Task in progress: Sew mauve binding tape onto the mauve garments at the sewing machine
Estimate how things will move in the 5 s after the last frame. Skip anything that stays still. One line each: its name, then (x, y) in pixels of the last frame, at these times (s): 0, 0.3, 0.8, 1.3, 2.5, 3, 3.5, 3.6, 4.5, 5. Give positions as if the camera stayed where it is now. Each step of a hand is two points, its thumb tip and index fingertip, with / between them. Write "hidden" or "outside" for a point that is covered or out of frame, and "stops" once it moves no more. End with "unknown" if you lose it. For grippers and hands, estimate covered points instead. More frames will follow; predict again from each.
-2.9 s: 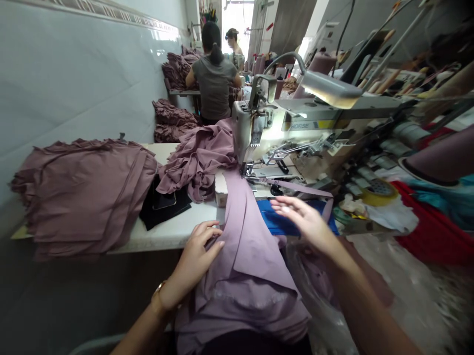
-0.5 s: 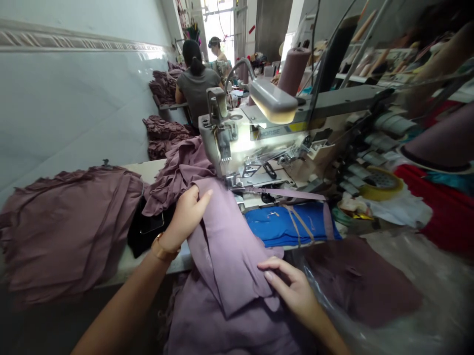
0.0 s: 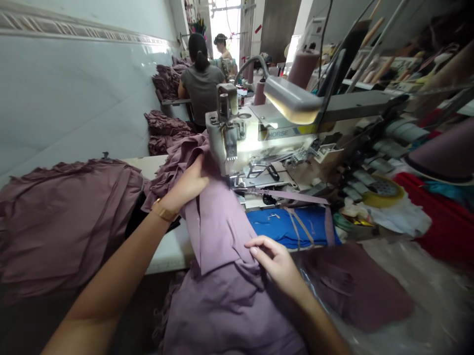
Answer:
mauve garment: (218, 219) (220, 208) (219, 219) (213, 205) (188, 221) (217, 227) (232, 246) (231, 245) (222, 221) (236, 248)
right hand: (252, 246)/(247, 247) (245, 238)/(242, 230) (261, 264)/(258, 265) (247, 229)/(244, 224) (223, 219)/(217, 221) (219, 243)/(213, 237) (245, 239)/(238, 233) (243, 235)/(236, 231) (229, 221)/(225, 227) (238, 342)/(221, 310)

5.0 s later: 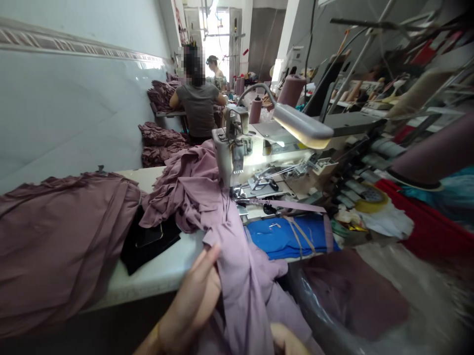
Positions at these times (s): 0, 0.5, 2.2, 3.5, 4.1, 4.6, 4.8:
mauve garment: (238, 261) (239, 267) (214, 206) (210, 194) (200, 187) (191, 180) (191, 182)
left hand: (222, 238)/(231, 230) (223, 259)/(228, 248) (212, 169)/(213, 169) (194, 163)/(191, 167) (232, 222)/(235, 217) (219, 198)/(220, 192) (201, 199)/(201, 194)
right hand: outside/(233, 332) (289, 339)/(268, 329) (243, 225)/(242, 222) (246, 233)/(243, 235) (241, 221)/(237, 216) (245, 217)/(239, 214) (252, 237)/(251, 239)

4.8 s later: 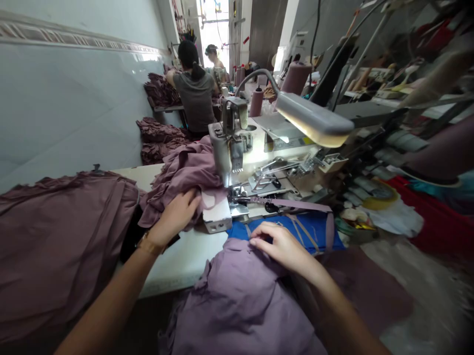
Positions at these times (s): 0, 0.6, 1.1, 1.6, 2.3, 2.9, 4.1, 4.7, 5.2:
mauve garment: (189, 182) (179, 190) stops
mauve garment: (237, 298) (239, 305) (234, 308) (234, 305) (237, 296) (251, 275) (232, 273) (221, 239) (209, 213)
left hand: (200, 199)/(200, 194) (229, 221)/(232, 222) (224, 220)/(235, 214) (228, 209)/(232, 213) (227, 216)/(237, 208) (247, 274)/(241, 300) (211, 216)/(195, 234) (217, 197)/(208, 167) unknown
right hand: (253, 239)/(252, 241) (244, 235)/(245, 225) (241, 225)/(241, 226) (238, 224)/(238, 223) (262, 261)/(264, 267) (281, 268)/(278, 271) (271, 285)/(276, 288) (255, 249)/(250, 236) (245, 232)/(240, 230)

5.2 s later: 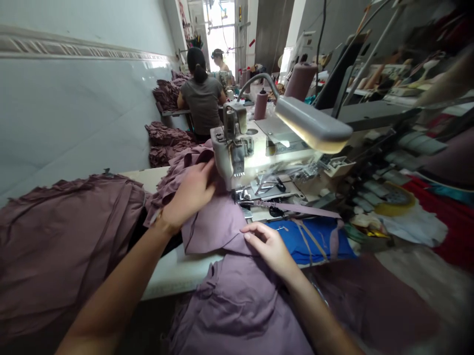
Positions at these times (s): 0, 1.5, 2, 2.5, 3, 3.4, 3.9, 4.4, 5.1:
mauve garment: (211, 215) (200, 189) (191, 223) (206, 235) (236, 267) (234, 264) (232, 250) (222, 244) (194, 305)
right hand: (247, 234)/(243, 232) (245, 225)/(238, 216) (230, 235)/(224, 233) (199, 270)/(205, 261) (257, 263)/(257, 263) (251, 257)/(253, 259) (246, 242)/(245, 241) (239, 253)/(233, 251) outside

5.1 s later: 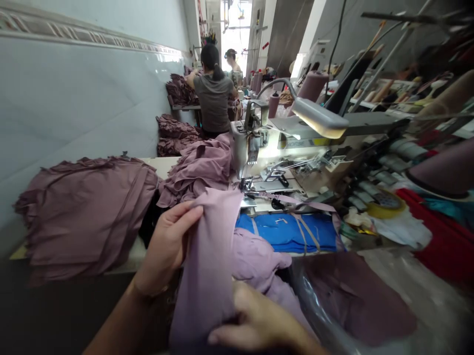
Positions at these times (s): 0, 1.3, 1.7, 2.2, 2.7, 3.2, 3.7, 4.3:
mauve garment: (209, 261) (240, 246) (233, 232) (228, 205) (221, 190) (227, 194) (221, 187) (205, 174)
left hand: (200, 210)/(199, 203) (225, 192)/(220, 203) (232, 196)/(225, 166) unknown
right hand: (214, 324)/(211, 327) (268, 280)/(268, 283) (266, 257)/(262, 239) (254, 232)/(250, 232) (248, 217)/(246, 220) (254, 229)/(251, 232) (249, 214)/(244, 210) (245, 204)/(240, 198)

